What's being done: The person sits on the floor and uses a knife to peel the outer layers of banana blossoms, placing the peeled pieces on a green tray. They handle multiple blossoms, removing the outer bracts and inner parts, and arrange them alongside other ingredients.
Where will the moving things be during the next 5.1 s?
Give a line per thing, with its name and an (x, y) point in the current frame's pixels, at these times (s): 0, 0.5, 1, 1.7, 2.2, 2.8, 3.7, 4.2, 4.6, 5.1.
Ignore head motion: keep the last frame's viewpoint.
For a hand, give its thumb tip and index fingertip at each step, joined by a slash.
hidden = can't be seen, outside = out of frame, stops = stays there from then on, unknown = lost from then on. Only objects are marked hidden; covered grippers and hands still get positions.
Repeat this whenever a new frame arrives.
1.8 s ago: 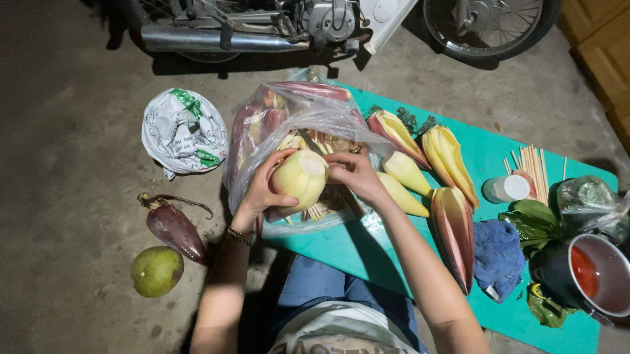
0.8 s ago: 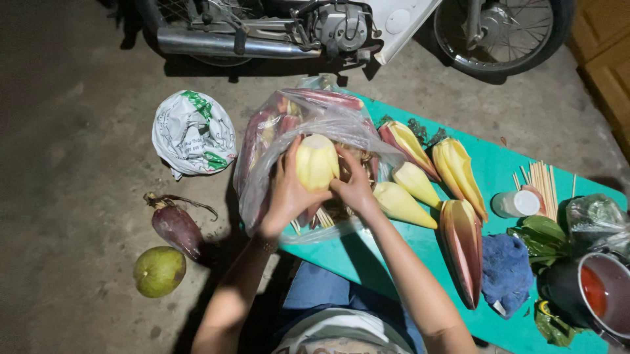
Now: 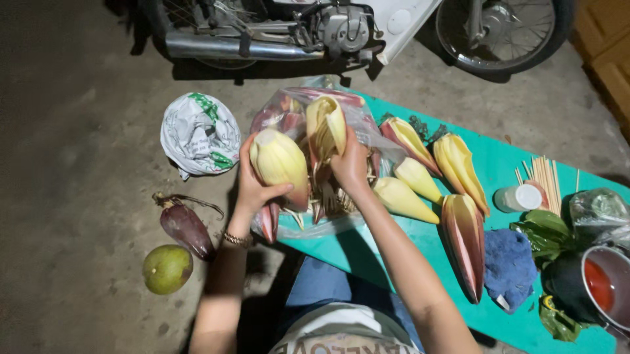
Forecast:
large pale yellow banana blossom with reddish tip: (281, 167) (274, 164) (272, 166) (306, 171) (320, 171) (309, 178) stops
yellow and red banana blossom bract: (325, 136) (319, 122) (341, 115) (497, 214) (478, 227) (487, 225) (470, 216) (469, 212) (471, 204) (472, 198)
nested red banana blossom bracts: (464, 244) (464, 244) (464, 244) (464, 244) (464, 244) (464, 244) (460, 223) (465, 218) (464, 211) (467, 201)
left hand: (290, 189)/(256, 139) (290, 184)/(255, 138) (290, 185)/(252, 137) (316, 193)/(298, 142) (332, 195)/(326, 154) (429, 224)/(449, 221) (425, 217)/(442, 203) (436, 262)/(451, 259) (443, 271)/(463, 270) (396, 235)/(405, 216)
right hand: (340, 153)/(344, 124) (337, 138)/(342, 107) (340, 125)/(354, 115) (487, 205)/(487, 203) (467, 223)/(472, 218) (470, 219)/(468, 213) (458, 215)/(467, 214) (459, 212)/(476, 205) (464, 214)/(474, 203) (453, 216)/(463, 207)

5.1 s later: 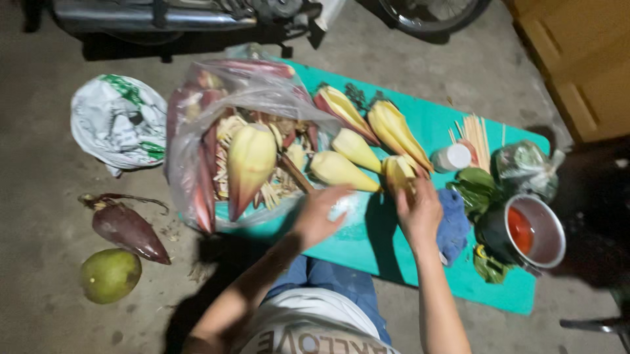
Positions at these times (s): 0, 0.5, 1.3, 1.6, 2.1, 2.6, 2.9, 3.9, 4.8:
large pale yellow banana blossom with reddish tip: (250, 165) (259, 157) (251, 165) (265, 156) (269, 185) (262, 182) (257, 179) (255, 177) (256, 174)
yellow and red banana blossom bract: (400, 177) (415, 198) stops
nested red banana blossom bracts: (392, 182) (421, 201) stops
wooden-handled knife: (288, 165) (288, 169) (289, 170) (269, 133) stops
left hand: (346, 211)/(353, 191) (280, 174)/(237, 131) (255, 180)/(246, 132) (281, 177)/(253, 132) (281, 214)/(261, 159) (260, 200)/(239, 164) (269, 209)/(238, 146) (276, 201)/(242, 147) (273, 197)/(247, 147)
right hand: (399, 187)/(408, 177) (297, 194)/(297, 181) (300, 184)/(303, 167) (286, 169)/(285, 149) (297, 140)/(297, 136) (219, 53)/(219, 49) (253, 73)/(256, 66) (285, 172)/(276, 156) (284, 164)/(278, 151)

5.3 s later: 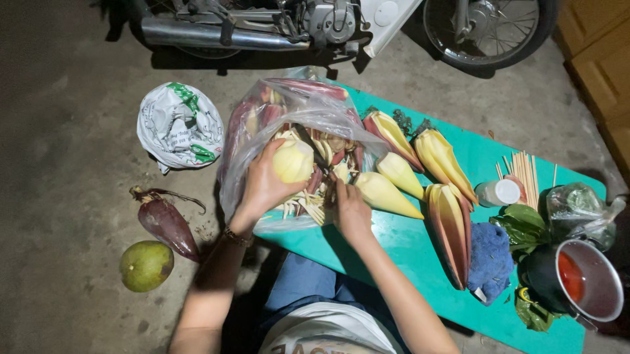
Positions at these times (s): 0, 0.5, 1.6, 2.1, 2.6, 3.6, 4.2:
large pale yellow banana blossom with reddish tip: (292, 163) (294, 165) (297, 171) (300, 162) (299, 177) (312, 184) (304, 180)
wooden-handled knife: (323, 166) (323, 166) (322, 172) (321, 163) (336, 190) stops
left hand: (305, 181)/(284, 140) (310, 182)/(282, 140) (312, 186)/(286, 148) (316, 176)/(288, 142) (301, 196)/(293, 147) (321, 208)/(307, 162) (312, 199)/(298, 156)
right hand: (340, 213)/(341, 179) (339, 197)/(348, 189) (352, 205)/(350, 191) (325, 178)/(340, 154) (332, 173)/(330, 166) (342, 176)/(338, 167) (328, 182)/(317, 153)

